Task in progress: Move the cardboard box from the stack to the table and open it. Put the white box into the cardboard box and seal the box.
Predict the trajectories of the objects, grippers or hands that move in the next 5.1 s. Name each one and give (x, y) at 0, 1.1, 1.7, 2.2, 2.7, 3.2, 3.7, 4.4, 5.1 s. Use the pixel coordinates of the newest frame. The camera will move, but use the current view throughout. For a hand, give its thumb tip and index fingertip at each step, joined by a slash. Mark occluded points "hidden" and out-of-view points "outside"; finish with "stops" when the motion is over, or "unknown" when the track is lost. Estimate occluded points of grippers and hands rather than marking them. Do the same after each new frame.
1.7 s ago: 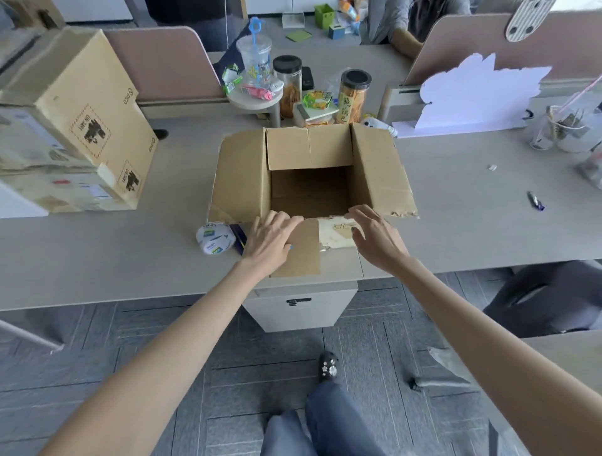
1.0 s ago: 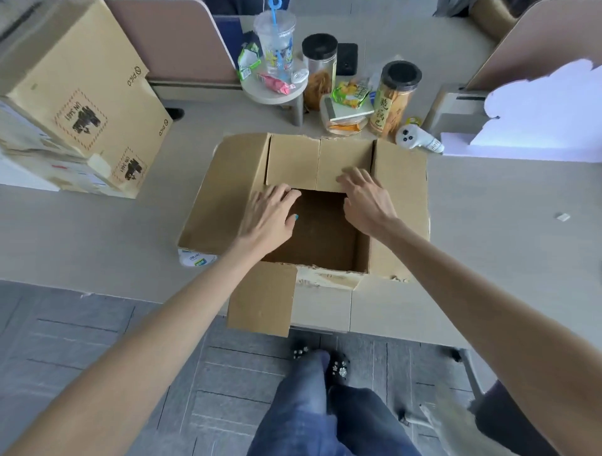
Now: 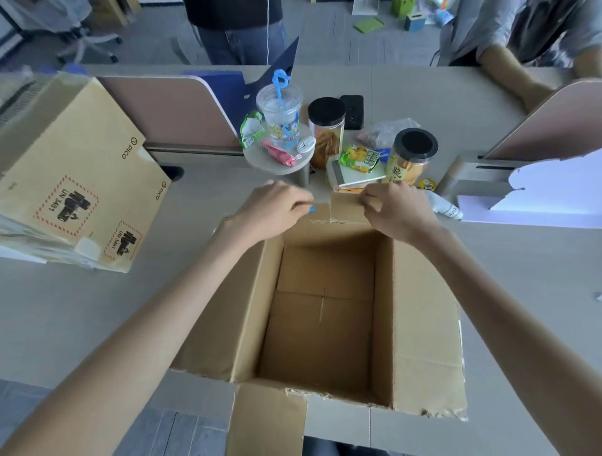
brown cardboard box with a torn flap: (322, 306) (322, 312) (325, 279) stops
left hand: (306, 202)/(311, 201) (316, 245)/(325, 212) (249, 270)/(253, 243) (76, 372)/(75, 340) outside outside outside outside outside
right hand: (370, 206)/(367, 197) (360, 246)/(360, 223) (308, 268)/(293, 246) (155, 329)/(136, 313) outside outside outside outside outside

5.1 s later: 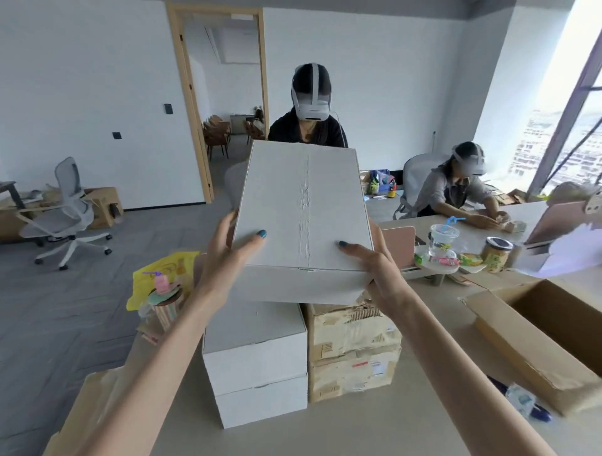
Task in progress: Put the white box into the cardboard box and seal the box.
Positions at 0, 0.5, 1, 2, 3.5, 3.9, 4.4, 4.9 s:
brown cardboard box with a torn flap: (546, 334) (546, 334) (546, 334) (546, 334) (546, 334) (546, 334) outside (571, 334)
white box: (303, 221) (544, 269) outside outside (588, 318) stops
left hand: (265, 234)/(252, 210) (521, 286)/(502, 253) outside outside/(601, 284) (598, 355)/(585, 340) outside outside/(585, 346) (551, 325)/(525, 306)
right hand: (341, 248)/(352, 216) outside outside outside outside/(596, 317) outside outside (578, 296)/(560, 293)

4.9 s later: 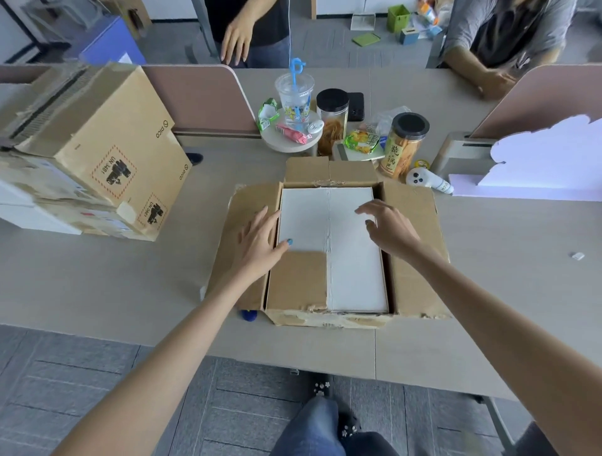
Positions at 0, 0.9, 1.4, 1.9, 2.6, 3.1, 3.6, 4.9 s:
brown cardboard box with a torn flap: (327, 259) (326, 233) (331, 252) (329, 236) (333, 239) (329, 246) (327, 248) (327, 251)
roll of clear packing tape: (204, 292) (204, 292) (204, 292) (204, 292) (204, 292) (204, 292) (204, 292) (244, 224)
blue utility knife: (248, 315) (248, 315) (248, 315) (248, 315) (248, 315) (248, 315) (248, 315) (286, 214)
left hand: (286, 240)/(278, 210) (290, 181)/(281, 165) (261, 193)/(269, 176) (247, 164)/(253, 147) (300, 207)/(310, 194) (311, 228)/(311, 204) (258, 239)/(264, 223) (239, 221)/(243, 215)
right hand: (373, 219)/(357, 209) (388, 164)/(377, 167) (374, 200)/(383, 180) (388, 170)/(394, 170) (345, 187)/(346, 175) (340, 222)/(343, 203) (321, 232)/(315, 216) (272, 213)/(276, 217)

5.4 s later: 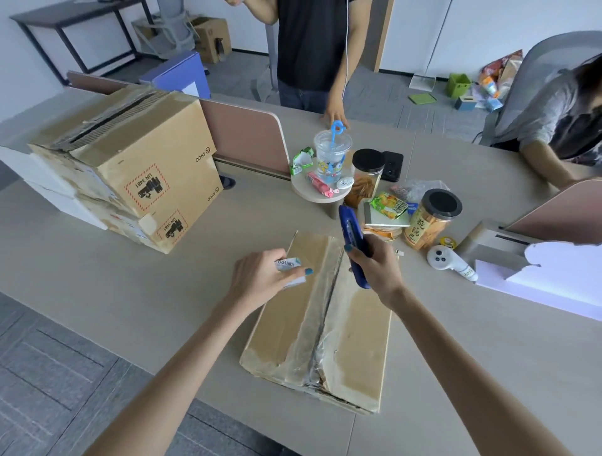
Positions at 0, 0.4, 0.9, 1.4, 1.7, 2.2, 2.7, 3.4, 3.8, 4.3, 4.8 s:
brown cardboard box with a torn flap: (322, 320) (331, 322) (325, 335) (325, 346) (320, 337) stops
roll of clear packing tape: (291, 272) (331, 275) (334, 291) (341, 305) (327, 310) (321, 317) (320, 318) (321, 317) (321, 314) (313, 314) (314, 318)
blue utility knife: (354, 245) (368, 239) (366, 249) (372, 249) (371, 245) (361, 254) (355, 274) (370, 271) (353, 269) (347, 258) (324, 289)
left hand: (305, 267)/(271, 270) (336, 268)/(333, 273) (337, 284)/(329, 291) (342, 299)/(342, 300) (326, 300)/(311, 312) (323, 295)/(306, 300) (322, 296)/(306, 297) (321, 297)/(306, 297) (318, 297)/(307, 299) (320, 290)/(308, 301) (312, 307)/(303, 320)
right hand: (350, 249)/(355, 252) (365, 241)/(374, 242) (368, 260)/(373, 258) (373, 263)/(380, 263) (374, 258)/(380, 254) (364, 265)/(370, 261) (352, 282)/(358, 285) (352, 276)/(366, 275) (347, 272)/(355, 277) (348, 259)/(343, 260) (326, 284)/(324, 281)

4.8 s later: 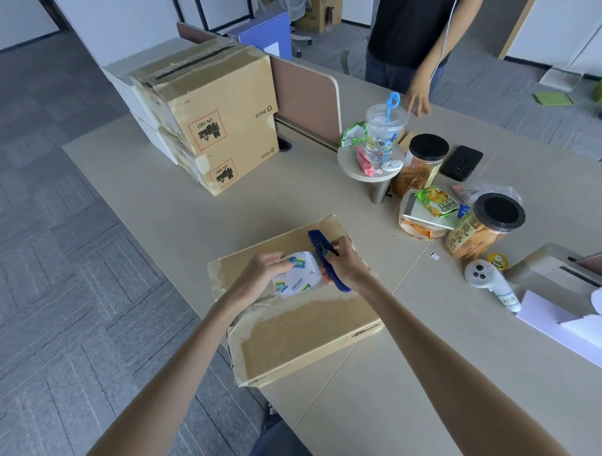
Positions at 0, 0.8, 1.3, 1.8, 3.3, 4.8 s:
roll of clear packing tape: (296, 274) (215, 318) (189, 331) (202, 341) (211, 319) (201, 326)
blue utility knife: (327, 259) (324, 249) (325, 248) (318, 248) (276, 273) (255, 311)
left hand: (296, 263)/(291, 276) (243, 299)/(207, 305) (209, 311)/(169, 323) (225, 314)/(195, 330) (223, 302)/(217, 298) (216, 295)/(213, 299)
right hand: (330, 254)/(328, 251) (332, 259)/(327, 251) (332, 257)/(327, 251) (320, 255)/(317, 249) (261, 291)/(264, 277) (249, 345)/(244, 328)

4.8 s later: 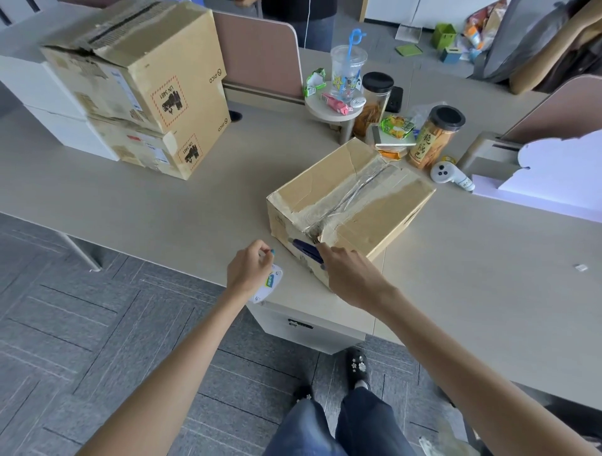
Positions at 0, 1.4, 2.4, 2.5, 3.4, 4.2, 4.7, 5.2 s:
brown cardboard box with a torn flap: (350, 209) (350, 209) (350, 209) (350, 209) (350, 209) (372, 200) (374, 195) (382, 189)
roll of clear packing tape: (266, 283) (250, 279) (278, 253) (278, 250) (267, 257) stops
blue utility knife: (309, 251) (300, 206) (302, 234) (303, 233) (282, 260) stops
left hand: (269, 250)/(267, 255) (256, 243)/(254, 253) (279, 235)/(272, 229) (281, 232)/(276, 237) (269, 245)/(264, 247) (347, 215)/(337, 198) (358, 212)/(351, 194) (357, 202)/(346, 183)
right hand: (338, 264)/(324, 256) (298, 212)/(309, 202) (295, 230)/(294, 235) (296, 227)/(294, 234) (321, 224)/(318, 215) (374, 200)/(362, 181) (374, 199)/(355, 188) (379, 182)/(365, 161)

